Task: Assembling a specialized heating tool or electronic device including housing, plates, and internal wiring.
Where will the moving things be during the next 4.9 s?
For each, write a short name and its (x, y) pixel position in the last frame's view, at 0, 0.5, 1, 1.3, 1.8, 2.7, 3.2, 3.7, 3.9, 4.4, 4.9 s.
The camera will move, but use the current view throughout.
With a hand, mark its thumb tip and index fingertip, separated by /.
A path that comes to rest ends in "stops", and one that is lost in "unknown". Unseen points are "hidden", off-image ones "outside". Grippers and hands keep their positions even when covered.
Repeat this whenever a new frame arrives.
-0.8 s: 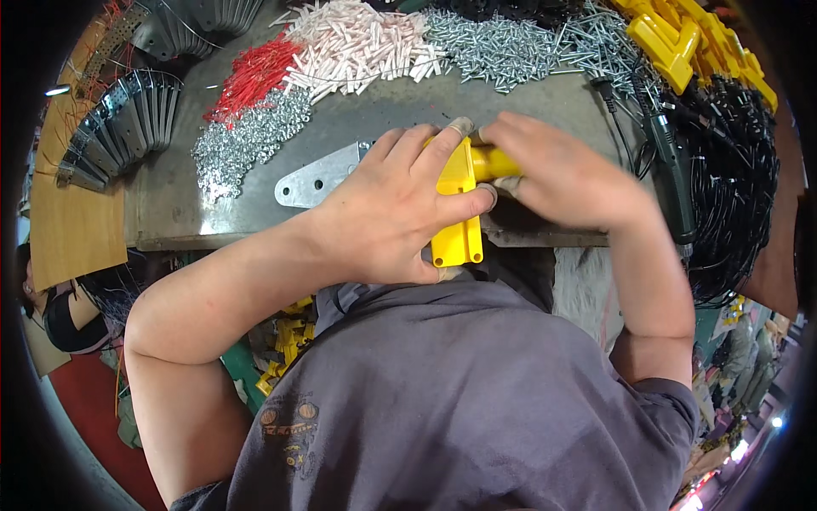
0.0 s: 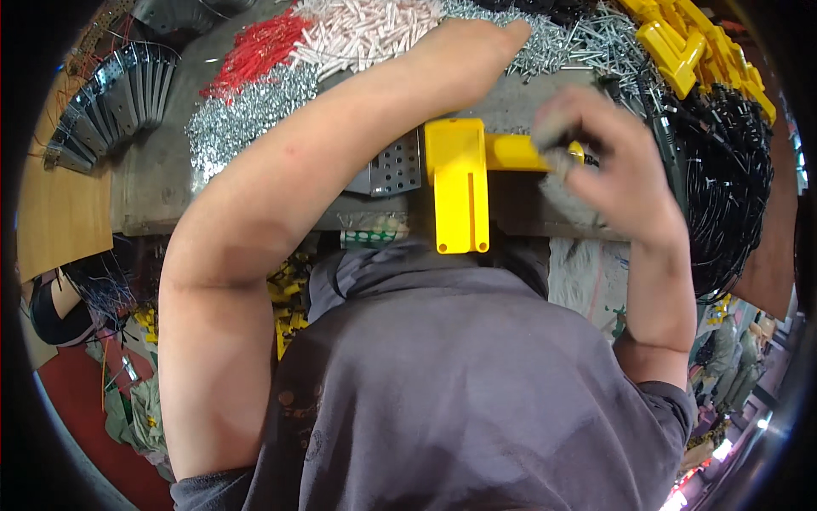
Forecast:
left hand: (492, 57)/(506, 40) (466, 59)/(470, 29) (432, 262)/(450, 244) (432, 264)/(444, 244) (436, 261)/(452, 234) (436, 264)/(454, 236) (437, 265)/(455, 236) (467, 49)/(483, 24) (472, 51)/(491, 35) (469, 65)/(498, 39) (434, 115)/(466, 84)
right hand: (553, 158)/(541, 138) (522, 260)/(497, 240) (575, 164)/(577, 141) (573, 150)/(568, 121) (583, 152)/(561, 110) (570, 156)/(556, 120) (557, 139)/(533, 92) (561, 95)/(552, 76) (571, 177)/(578, 159) (567, 195)/(576, 177) (594, 79)/(584, 57)

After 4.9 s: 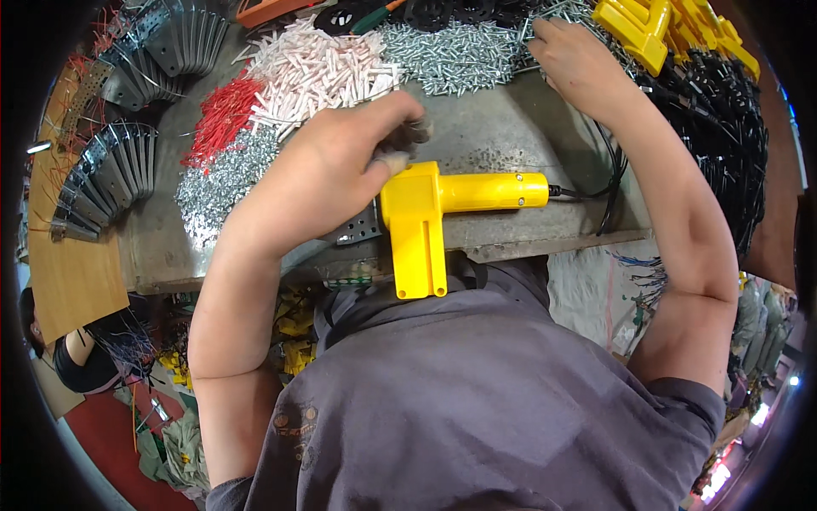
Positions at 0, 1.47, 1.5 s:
left hand: (382, 160)/(407, 122) (470, 123)/(494, 69) (472, 127)/(498, 74)
right hand: (557, 74)/(541, 53) (602, 91)/(589, 66) (603, 92)/(591, 65)

